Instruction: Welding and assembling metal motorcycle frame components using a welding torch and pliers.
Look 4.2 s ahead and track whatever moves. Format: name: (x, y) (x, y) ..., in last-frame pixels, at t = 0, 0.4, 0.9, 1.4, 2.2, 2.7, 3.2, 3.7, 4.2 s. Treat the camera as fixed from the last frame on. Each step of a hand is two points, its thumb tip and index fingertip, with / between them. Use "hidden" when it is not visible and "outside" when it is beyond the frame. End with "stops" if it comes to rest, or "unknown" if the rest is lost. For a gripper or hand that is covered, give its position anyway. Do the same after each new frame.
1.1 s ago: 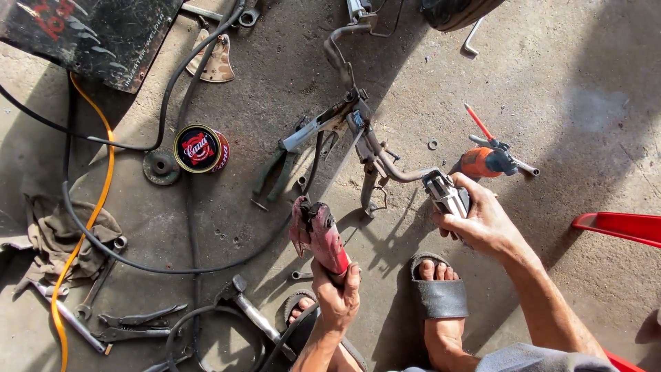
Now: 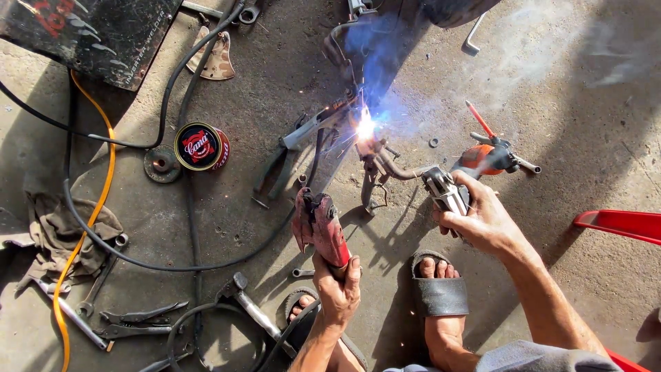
red welding electrode holder: (326, 234) (326, 233) (327, 230) (313, 239) (324, 231) (325, 229) (283, 231) (321, 230) (325, 228)
left hand: (355, 262)/(328, 246) (355, 261)/(333, 244) (354, 261)/(334, 248) (347, 269)/(332, 257) (353, 263)/(330, 245) (354, 260)/(335, 245) (316, 260)/(322, 257) (350, 261)/(330, 245) (352, 260)/(337, 255)

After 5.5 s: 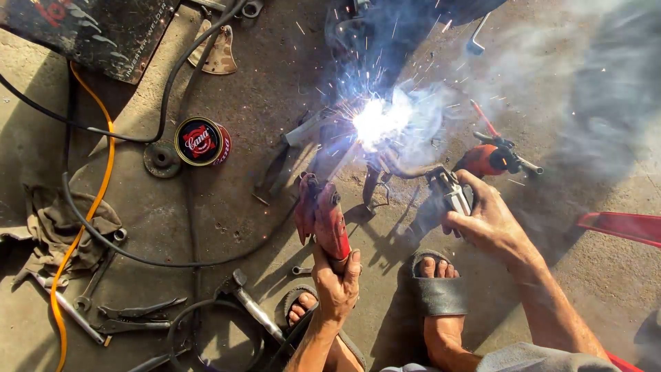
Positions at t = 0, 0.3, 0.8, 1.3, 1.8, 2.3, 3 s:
red welding electrode holder: (327, 221) (296, 239) (154, 331) (168, 333) (182, 335) stops
metal motorcycle footrest bar: (373, 141) (370, 140) (373, 136) (376, 138) (383, 130) (364, 138) (352, 137)
steel combination wrench: (311, 208) (311, 208) (311, 208) (311, 208) (311, 208) (311, 208) (270, 201)
left hand: (355, 254)/(336, 245) (334, 270)/(325, 265) (158, 357)/(178, 326) unknown
right hand: (445, 215)/(449, 195) (448, 215)/(456, 176) (445, 212)/(445, 195) (439, 216)/(442, 198) (437, 210)/(437, 177) (431, 217)/(435, 199) (413, 220)/(417, 196)

